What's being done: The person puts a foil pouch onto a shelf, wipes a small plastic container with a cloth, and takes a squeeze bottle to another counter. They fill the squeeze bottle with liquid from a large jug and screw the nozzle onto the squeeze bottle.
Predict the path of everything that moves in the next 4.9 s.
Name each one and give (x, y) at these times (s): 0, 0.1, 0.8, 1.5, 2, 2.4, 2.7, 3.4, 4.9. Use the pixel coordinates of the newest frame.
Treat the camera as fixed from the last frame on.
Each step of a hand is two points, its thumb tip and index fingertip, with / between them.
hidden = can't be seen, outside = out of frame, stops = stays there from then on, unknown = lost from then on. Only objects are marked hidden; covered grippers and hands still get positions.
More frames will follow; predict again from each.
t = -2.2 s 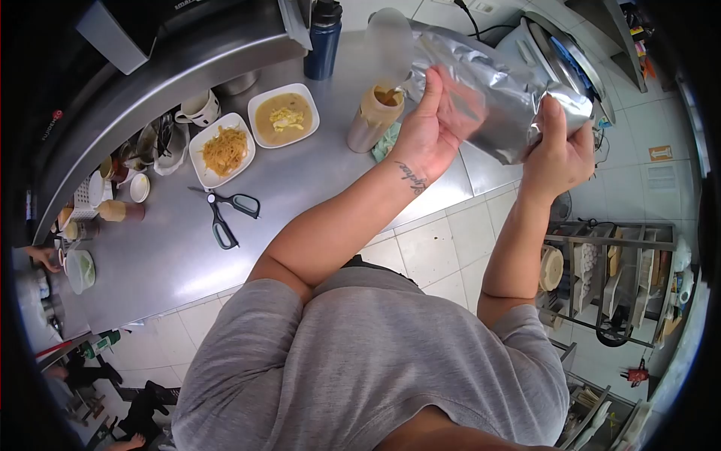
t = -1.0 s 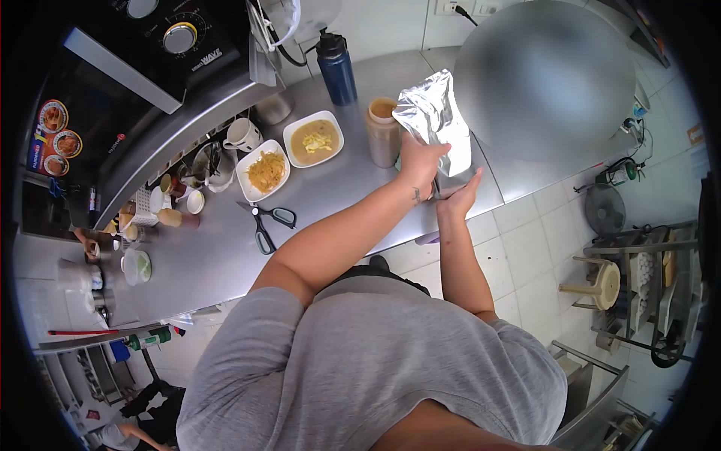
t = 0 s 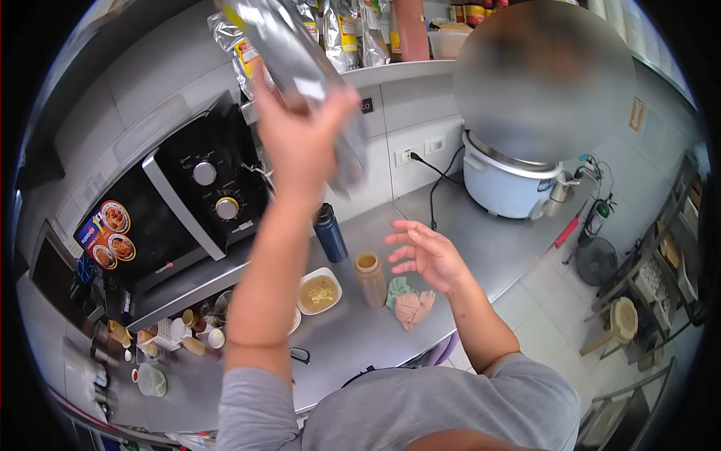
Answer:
silver foil pouch: (302, 79) (297, 46) stops
left hand: (357, 94)/(272, 68) (334, 25)/(248, 13) (383, 58)/(330, 27) outside outside outside outside outside unknown
right hand: (413, 230)/(393, 229) (427, 220)/(412, 223) (437, 228)/(428, 231) (313, 419)/(313, 419) outside (233, 450)/(233, 436) (226, 435)/(229, 427) outside unknown

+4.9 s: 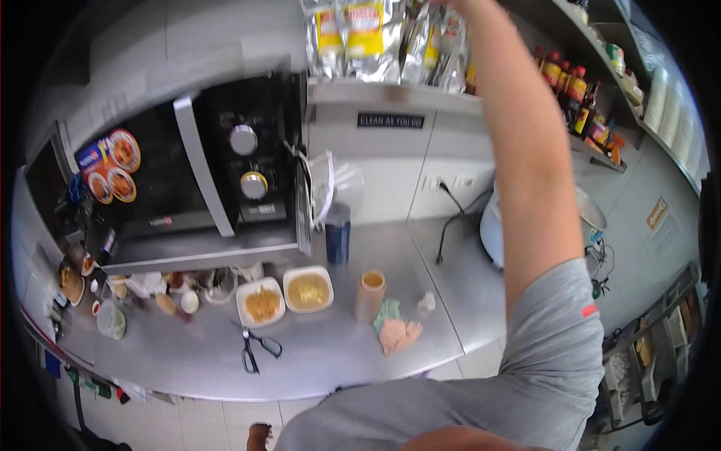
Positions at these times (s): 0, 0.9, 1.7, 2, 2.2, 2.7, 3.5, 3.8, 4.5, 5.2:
translucent plastic nozzle cap: (426, 304) (426, 304) (419, 266) (383, 314) (357, 330) hidden hidden (314, 332) (321, 342) (264, 350)
green cloth: (388, 312) (388, 312) (388, 312) (385, 311) (384, 311) (355, 336) (351, 330) (365, 350) (321, 339) (325, 337)
pink cloth: (399, 335) (399, 335) (399, 335) (393, 337) (389, 338) (367, 354) (364, 349) (392, 352) (390, 340) (390, 340)

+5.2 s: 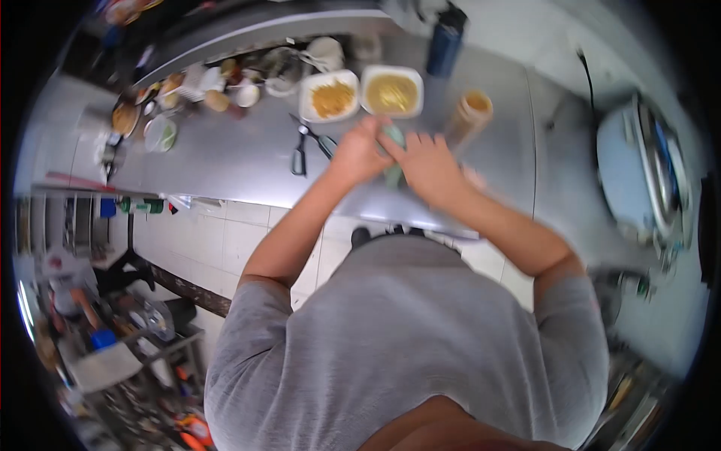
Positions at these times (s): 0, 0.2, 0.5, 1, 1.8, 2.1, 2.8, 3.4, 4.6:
translucent plastic nozzle cap: (312, 152) (293, 151) (267, 152) (269, 149) (274, 145) (277, 142) (306, 132) (329, 144) (332, 148)
green cloth: (393, 152) (363, 181) (305, 167) (395, 145) (229, 143) (271, 141) (324, 160) (335, 166) (333, 181)
left hand: (394, 159)/(388, 124) (365, 155)/(361, 122) (277, 160)/(258, 141) (151, 148)/(139, 148) (289, 165)/(268, 122) (290, 153)/(273, 118) (320, 147)/(307, 113) (329, 161)/(331, 122) (337, 163)/(334, 128)
right hand: (411, 166)/(390, 138) (371, 163)/(360, 145) (336, 163)/(325, 152) (406, 144)/(410, 134) (248, 159)/(253, 136) (274, 172)/(286, 153) (329, 131)/(331, 133) (348, 157)/(327, 149) (330, 140)/(337, 132)

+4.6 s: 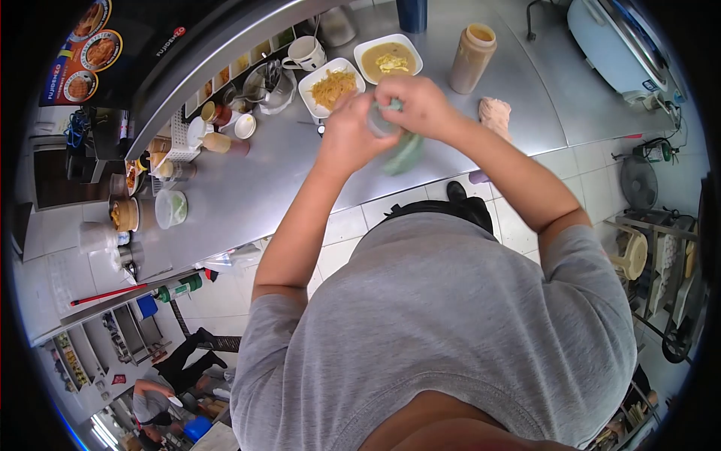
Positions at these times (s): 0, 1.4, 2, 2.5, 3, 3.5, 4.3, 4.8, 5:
translucent plastic nozzle cap: (383, 118) (493, 59) (454, 117) (334, 242) (274, 315) (250, 334) (192, 326) (193, 334) (201, 342)
green cloth: (403, 147) (528, 93) (455, 144) (374, 144) (399, 108) stops
pink cloth: (495, 115) (495, 115) (454, 158) (389, 149) (390, 130) stops
black and teal scissors: (333, 141) (333, 141) (333, 141) (333, 141) (328, 142) (260, 222) hidden hidden hidden
left hand: (394, 131)/(377, 97) (517, 74)/(479, 47) (471, 126)/(445, 103) (353, 241)/(325, 232) (286, 311)/(269, 306) (255, 331)/(247, 331) (193, 318)/(192, 326) (194, 327)/(191, 335) (204, 336)/(199, 340)
right hand: (380, 110)/(385, 98) (519, 77)/(500, 59) (463, 155)/(447, 142) (392, 148)/(378, 143) (325, 165)/(331, 135) (250, 232)/(246, 219) (125, 150)/(127, 146) (125, 219)/(112, 214) (161, 262)/(149, 256)

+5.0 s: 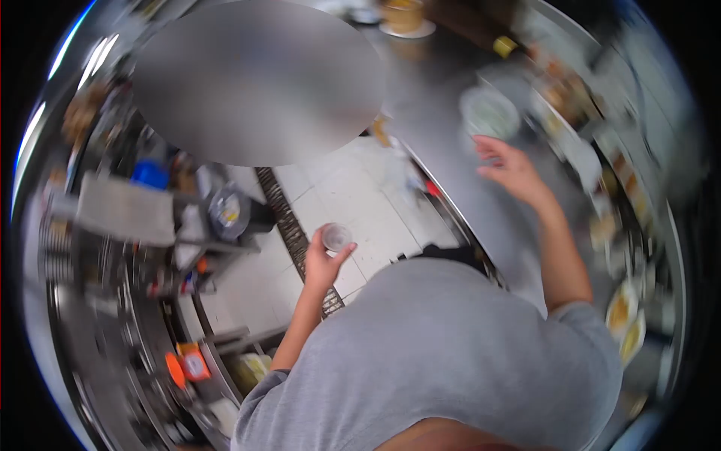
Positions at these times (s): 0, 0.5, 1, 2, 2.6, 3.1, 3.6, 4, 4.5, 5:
large squeeze bottle of brown sauce: (625, 399) (625, 399) (625, 399) (622, 400) (619, 402) (621, 403) (622, 402) (624, 407) (606, 446) (608, 449)
translucent plastic nozzle cap: (335, 238) (436, 307) (544, 357) (635, 393) (635, 396) (633, 403) (634, 403) (636, 401) (626, 437) (634, 434)
pink cloth: (593, 373) (593, 373) (603, 373) (609, 370) stops
left hand: (353, 246)/(331, 227) (441, 325)/(444, 298) (547, 376)/(556, 353) (623, 415)/(640, 395) (621, 416)/(640, 397) (620, 420)/(638, 400) (620, 419)/(638, 400) (617, 422)/(634, 399) outside/(619, 444) unknown
right hand: (481, 173)/(477, 138) (559, 385)/(575, 373) (590, 369)/(610, 364) (631, 417)/(641, 405) (630, 417)/(637, 410) (636, 420)/(644, 408) (645, 417)/(647, 407) unknown

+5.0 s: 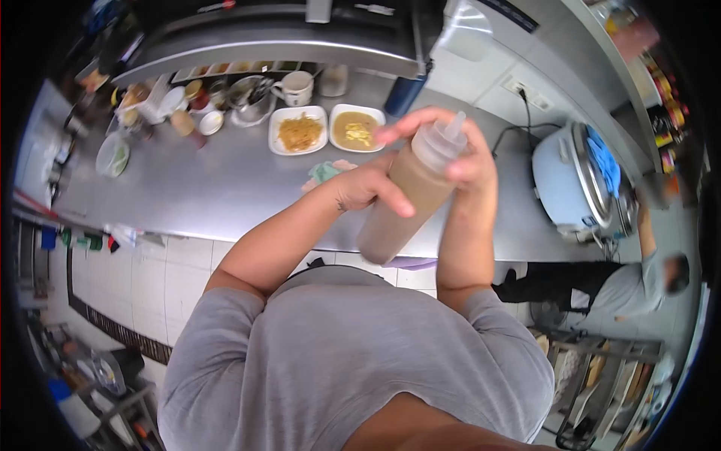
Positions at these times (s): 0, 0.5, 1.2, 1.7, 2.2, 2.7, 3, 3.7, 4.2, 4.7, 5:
large squeeze bottle of brown sauce: (408, 201) (379, 202) (247, 192) (140, 214) (123, 193) (97, 134) (107, 93) (126, 91) stops
translucent plastic nozzle cap: (440, 142) (411, 134) (272, 144) (146, 182) (129, 168) (97, 127) (104, 92) (113, 84) stops
left hand: (417, 210)/(447, 169) (391, 208)/(419, 167) (274, 209)/(271, 156) (157, 224)/(154, 174) (129, 206)/(138, 164) (95, 149)/(97, 125) (110, 95)/(103, 80) (94, 157)/(95, 144) stops
right hand: (432, 166)/(388, 100) (391, 159)/(367, 107) (248, 174)/(247, 127) (115, 208)/(128, 173) (111, 177)/(117, 158) (88, 143)/(95, 117) (95, 104)/(99, 83) (146, 57)/(155, 49) (130, 85)/(130, 77) (131, 77)/(138, 66) (144, 80)/(147, 66)

